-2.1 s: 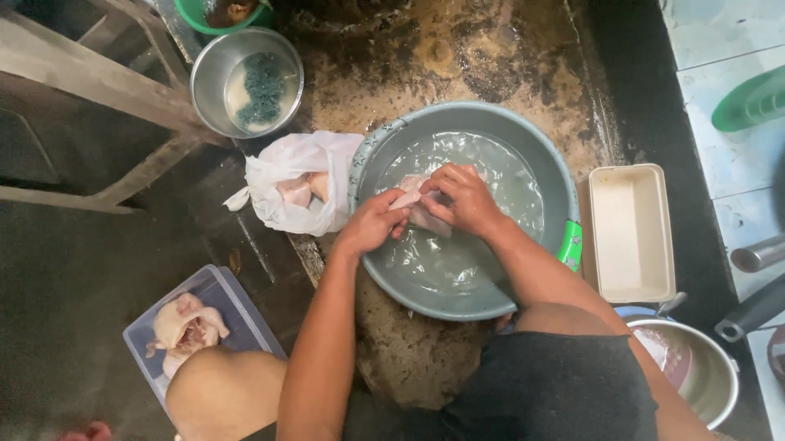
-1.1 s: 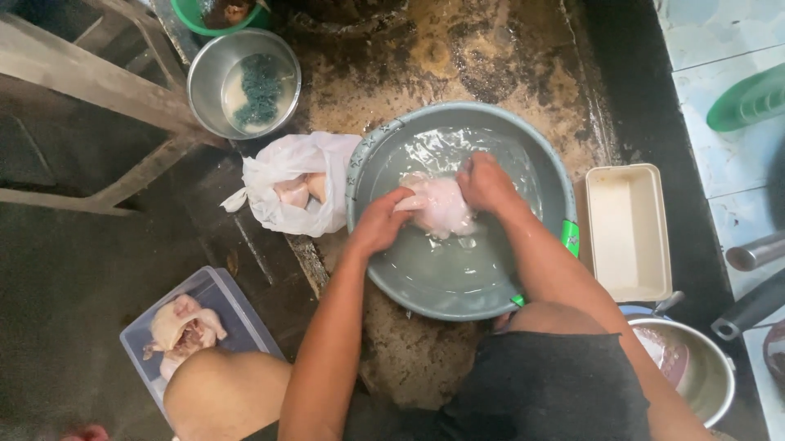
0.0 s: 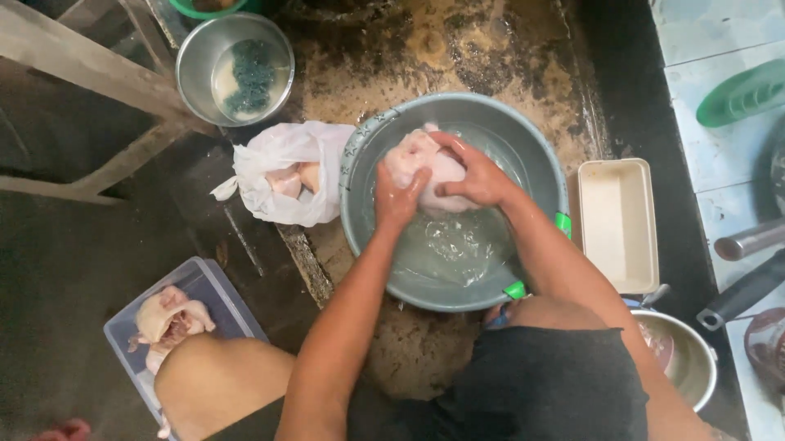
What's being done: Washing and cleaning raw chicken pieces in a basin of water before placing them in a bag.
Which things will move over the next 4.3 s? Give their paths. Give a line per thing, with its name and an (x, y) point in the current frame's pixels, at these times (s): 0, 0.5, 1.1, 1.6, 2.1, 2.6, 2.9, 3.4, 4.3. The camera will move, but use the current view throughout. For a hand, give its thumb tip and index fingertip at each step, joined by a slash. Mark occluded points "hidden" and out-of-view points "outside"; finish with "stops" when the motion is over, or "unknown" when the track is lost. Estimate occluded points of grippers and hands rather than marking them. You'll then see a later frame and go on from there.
whole raw chicken: (429, 170) (432, 163) (455, 157) (462, 172) (448, 191) (447, 199) (423, 184) (428, 171) (439, 186)
left hand: (426, 193)/(401, 152) (419, 194)/(406, 150) (452, 194)/(424, 153) (432, 173)/(420, 155) (426, 173)/(427, 177) (420, 165)/(420, 177) (426, 159)/(419, 156) (412, 151)/(415, 145) (418, 165)/(417, 160)
right hand: (440, 204)/(452, 141) (422, 209)/(439, 132) (430, 177)/(471, 114) (444, 206)/(448, 144) (446, 201)/(470, 180) (435, 199)/(436, 175) (423, 216)/(431, 176) (423, 202)/(422, 159) (446, 177)/(440, 174)

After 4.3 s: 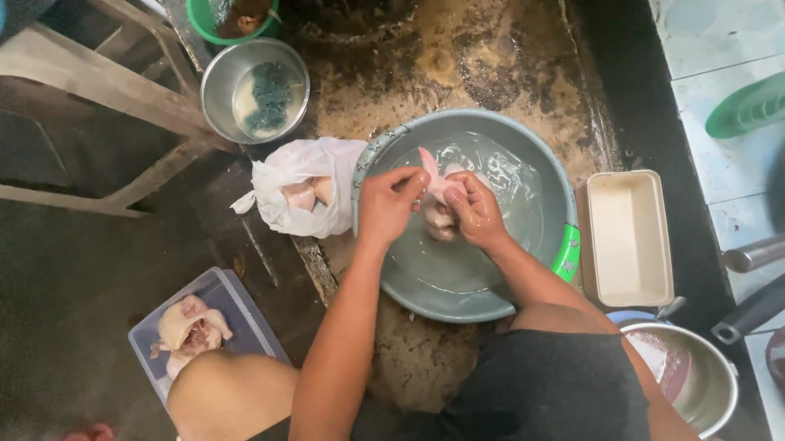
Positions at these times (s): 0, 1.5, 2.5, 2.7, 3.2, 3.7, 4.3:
whole raw chicken: (442, 200) (479, 198) (454, 201) (446, 198) (441, 199) (428, 193) (421, 207)
left hand: (421, 179)/(420, 174) (460, 236)/(458, 224) (413, 232)/(411, 216) (411, 225)/(407, 211) (390, 204)/(389, 203) (379, 195)/(382, 199) (375, 193)/(381, 199)
right hand: (449, 191)/(443, 187) (436, 173)/(446, 172) (469, 156)/(471, 141) (464, 157)/(470, 145) (484, 145)/(482, 146) (461, 158)/(461, 145) (472, 172)/(470, 170)

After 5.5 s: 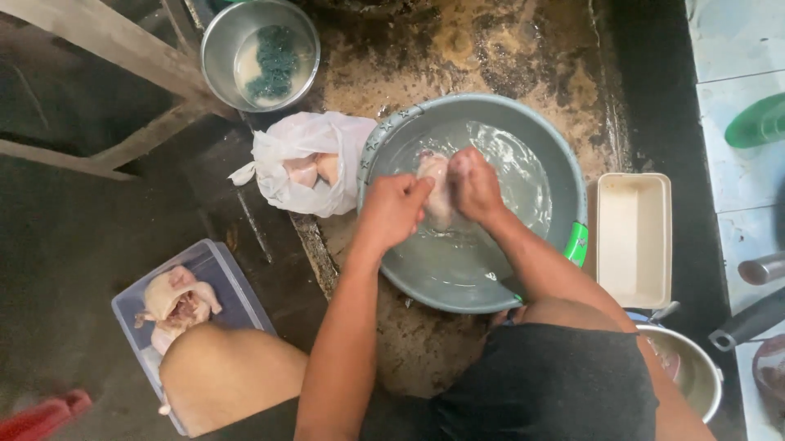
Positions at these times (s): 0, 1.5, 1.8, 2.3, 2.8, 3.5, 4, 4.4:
whole raw chicken: (439, 190) (453, 214) (462, 218) (478, 200) (493, 166) (456, 167) (437, 188) (448, 186)
left hand: (427, 183)/(422, 206) (432, 176)/(430, 171) (442, 177)/(443, 195) (488, 190)/(476, 185) (447, 182)/(458, 164) (446, 191)/(450, 173) (456, 205)/(457, 180) (431, 179)/(416, 174)
right hand: (459, 165)/(453, 167) (445, 193)/(443, 173) (449, 184)/(461, 182) (467, 154)/(473, 155) (581, 115)/(565, 109) (451, 219)/(474, 166) (458, 234)/(449, 180) (455, 209)/(462, 184)

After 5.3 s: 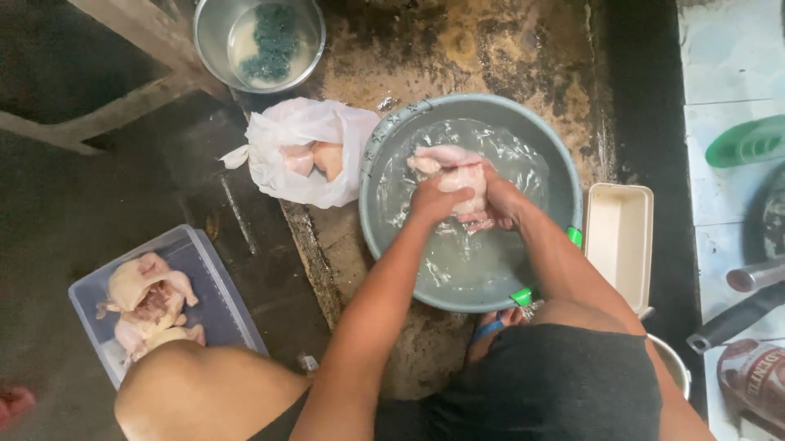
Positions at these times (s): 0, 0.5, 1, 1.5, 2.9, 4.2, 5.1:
whole raw chicken: (460, 183) (486, 178) (435, 202) (468, 221) (529, 209) (551, 179) (558, 170)
left hand: (474, 190)/(455, 180) (438, 203)/(444, 200) (389, 253)/(383, 220) (430, 261)/(415, 220) (452, 226)/(451, 220) (488, 240)/(491, 239) (478, 268)/(476, 268)
right hand: (482, 156)/(470, 184) (486, 188)/(508, 166) (442, 146)/(462, 163) (445, 162)/(476, 175) (525, 157)/(558, 202) (558, 117)/(597, 142) (620, 112)/(607, 126)

